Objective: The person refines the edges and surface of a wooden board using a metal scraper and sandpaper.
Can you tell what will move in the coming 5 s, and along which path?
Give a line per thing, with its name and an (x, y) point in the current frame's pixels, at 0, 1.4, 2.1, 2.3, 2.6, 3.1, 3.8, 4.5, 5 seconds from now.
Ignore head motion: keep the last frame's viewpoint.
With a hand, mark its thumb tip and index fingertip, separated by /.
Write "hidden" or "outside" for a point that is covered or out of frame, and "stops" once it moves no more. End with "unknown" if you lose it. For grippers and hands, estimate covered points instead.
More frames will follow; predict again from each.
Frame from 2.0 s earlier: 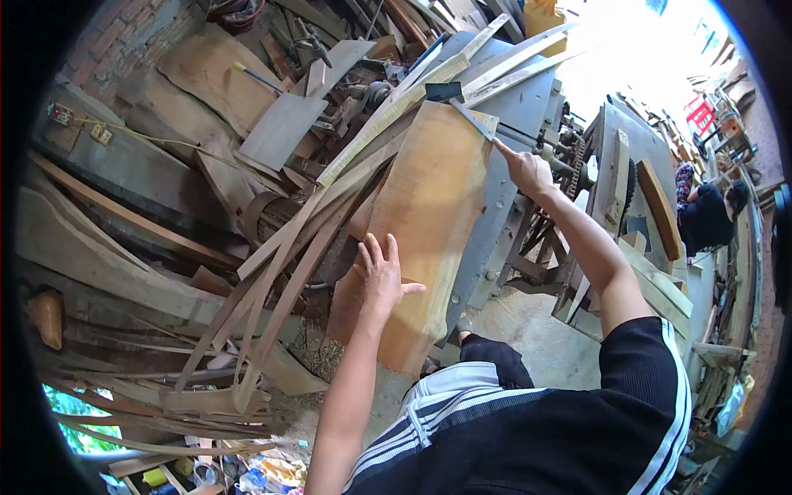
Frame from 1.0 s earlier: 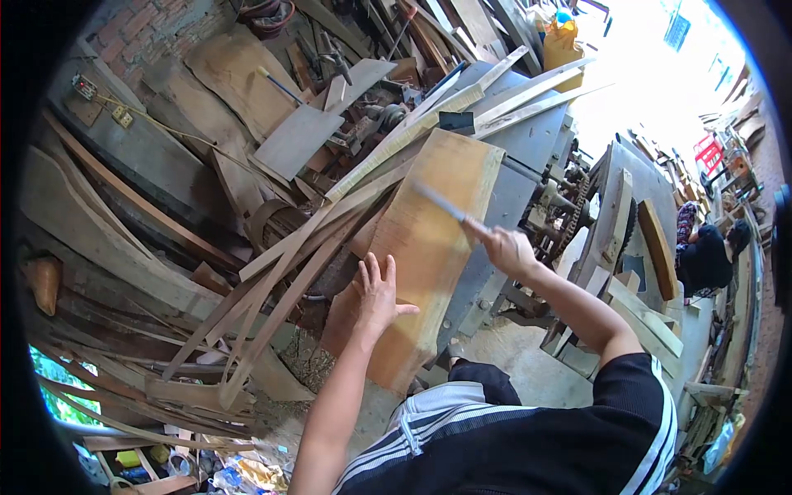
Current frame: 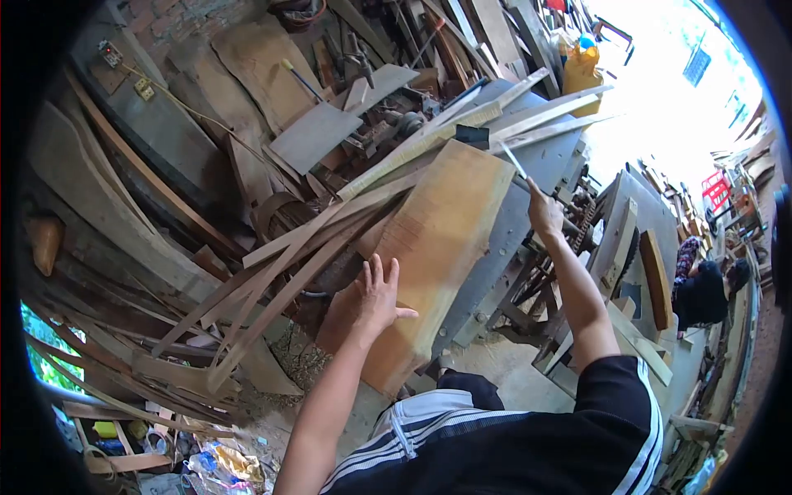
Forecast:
wide live-edge wooden board: (421, 257) (419, 267) (414, 283) (414, 282) (421, 271) (418, 273) (410, 283) (411, 291) (409, 290)
long flat metal scraper: (516, 163) (489, 165) (435, 210) (404, 259) (442, 207) (404, 270) (399, 267) (366, 295) (352, 337)
left hand: (413, 316)/(393, 259) (412, 317)/(394, 258) (340, 330)/(329, 322) (346, 331)/(336, 327) (360, 325)/(352, 323) (358, 326)/(351, 322) (356, 342)/(360, 338) stops
right hand: (534, 196)/(529, 178) (506, 203)/(497, 187) (468, 239)/(454, 218) (447, 279)/(428, 261) (464, 244)/(455, 226) (437, 289)/(423, 274) (423, 296)/(409, 277) (395, 325)/(382, 307) (395, 343)/(371, 331)

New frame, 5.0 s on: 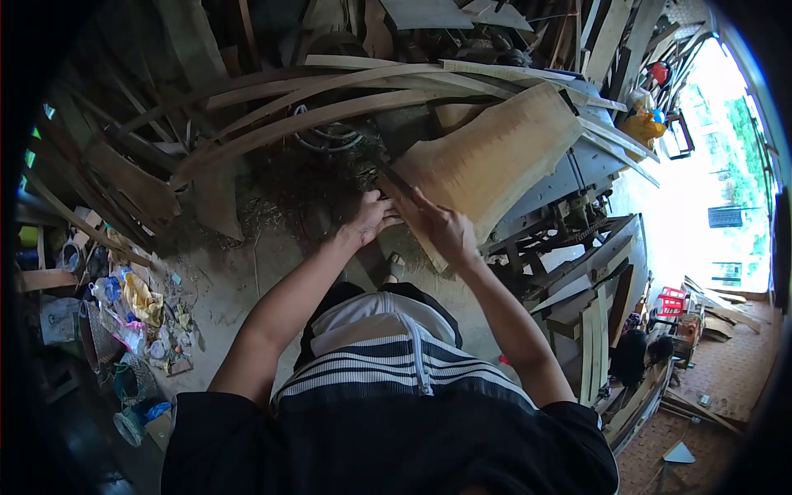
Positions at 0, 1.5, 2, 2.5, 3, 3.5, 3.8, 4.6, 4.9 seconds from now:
long flat metal scraper: (398, 182) (426, 215) (467, 201) (406, 202) (440, 182) (454, 152) (440, 159) (429, 156) (428, 147)
left hand: (394, 197)/(400, 192) (394, 228)/(408, 218) (395, 225)/(409, 215) (401, 217)/(407, 218) (404, 213)/(404, 216) stops
right hand: (438, 209)/(425, 185) (444, 262)/(449, 239) (465, 248)/(471, 227) (445, 246)/(443, 223) (470, 214)/(467, 196) (467, 199)/(466, 182) (459, 187)/(453, 165) (441, 175)/(428, 159) (442, 168)/(428, 158)

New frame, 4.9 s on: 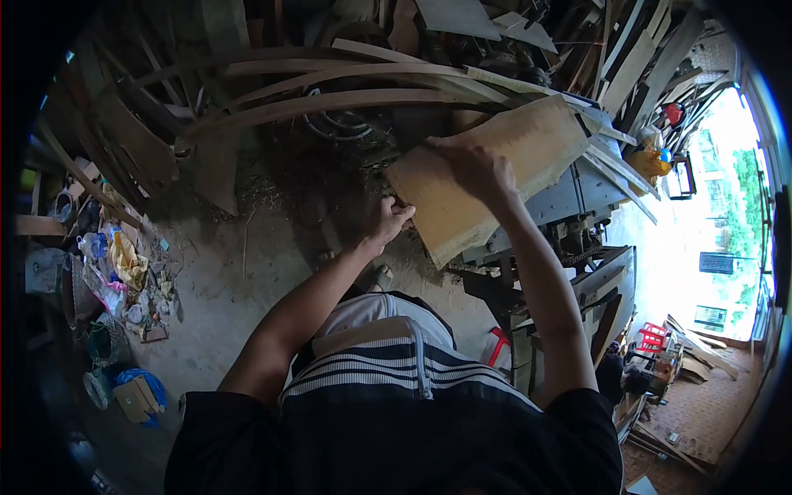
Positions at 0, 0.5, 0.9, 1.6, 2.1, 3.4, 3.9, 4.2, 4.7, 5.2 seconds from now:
wide live-edge wooden board: (485, 173) (485, 171) (484, 170) (484, 170) (489, 167) (498, 167) (505, 163) (503, 164) (506, 163) (499, 161)
long flat metal scraper: (443, 147) (407, 194) (460, 160) (497, 177) (459, 194) (580, 175) (586, 164) (596, 183) (598, 172) (590, 198)
right hand: (453, 170)/(441, 158) (435, 197)/(422, 182) (473, 197)/(477, 177) (497, 231)/(506, 210) (482, 245)/(486, 224) (563, 199)/(571, 197) (577, 175)/(572, 175) (577, 184)/(573, 186) (576, 177)/(573, 179) (578, 198)/(575, 201)

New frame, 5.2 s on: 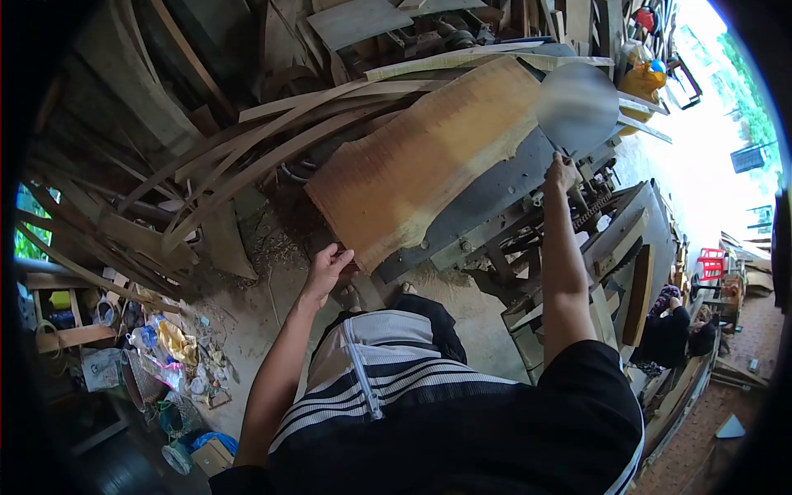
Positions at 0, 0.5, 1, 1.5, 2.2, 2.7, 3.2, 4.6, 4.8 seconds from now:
long flat metal scraper: (569, 146) (514, 220) (460, 265) (402, 194) (414, 186) (370, 221) (342, 247) (352, 211) (402, 167)
left hand: (351, 250)/(354, 248) (351, 252)/(354, 247) (336, 266)/(341, 266) (343, 264)/(348, 262) (352, 258)/(360, 260) (347, 262)/(358, 263) (345, 262)/(355, 262) (346, 258)/(355, 261) (345, 246)/(354, 250)
right hand: (555, 151)/(554, 156) (489, 241)/(494, 242) (451, 289)/(466, 279) (427, 246)/(428, 221) (428, 243)/(423, 221) (396, 273)/(392, 250) (383, 291)/(378, 270) (390, 262)/(381, 237) (413, 221)/(413, 193)

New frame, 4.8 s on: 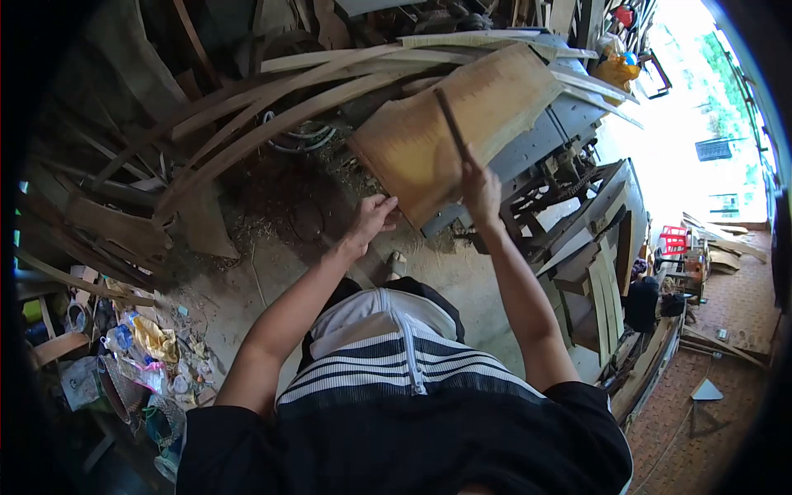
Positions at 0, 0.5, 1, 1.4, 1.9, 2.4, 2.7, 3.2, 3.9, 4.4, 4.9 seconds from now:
long flat metal scraper: (453, 126) (401, 160) (367, 197) (367, 145) (409, 189) (427, 219) (440, 177) (439, 173) (394, 231) (427, 167) (467, 139)
left hand: (393, 199)/(400, 204) (389, 204)/(394, 206) (359, 209)/(368, 208) (330, 153)/(313, 137) (350, 201)/(348, 202) (372, 212)/(369, 212) (416, 147)/(410, 143) (421, 140)/(415, 138) (369, 195)/(364, 192) (378, 178)/(350, 164) (455, 179)/(435, 126)
right hand: (461, 176)/(462, 151) (438, 203)/(431, 179) (417, 214)/(402, 192) (416, 156)/(401, 141) (444, 181)/(425, 175) (466, 224)/(449, 210) (470, 219)/(467, 199) (459, 226)/(461, 203) (430, 267)/(428, 244) (466, 207)/(467, 185) (501, 186)/(495, 162)

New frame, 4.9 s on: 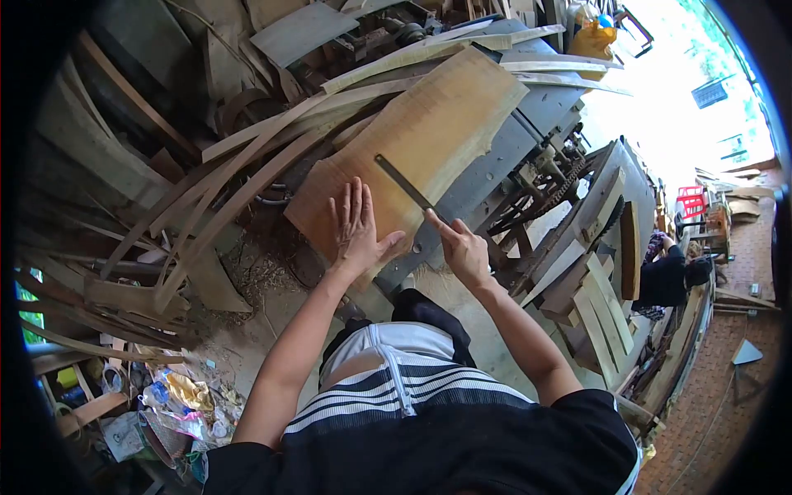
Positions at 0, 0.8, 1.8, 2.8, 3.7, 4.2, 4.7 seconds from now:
wide live-edge wooden board: (403, 162) (406, 159) (409, 160) (407, 156) hidden hidden (417, 148)
long flat metal scraper: (405, 184) (404, 169) (470, 119) (457, 114) (478, 97) (514, 72) (531, 80)
left hand: (400, 232)/(364, 183) (401, 237)/(364, 183) (422, 209)/(386, 143) (422, 208)/(386, 140) unknown
right hand: (454, 226)/(440, 203) (449, 213)/(434, 187) (486, 172)/(481, 145) (497, 153)/(487, 130) (513, 134)/(505, 111) (526, 113)/(520, 89) (535, 98)/(534, 86)

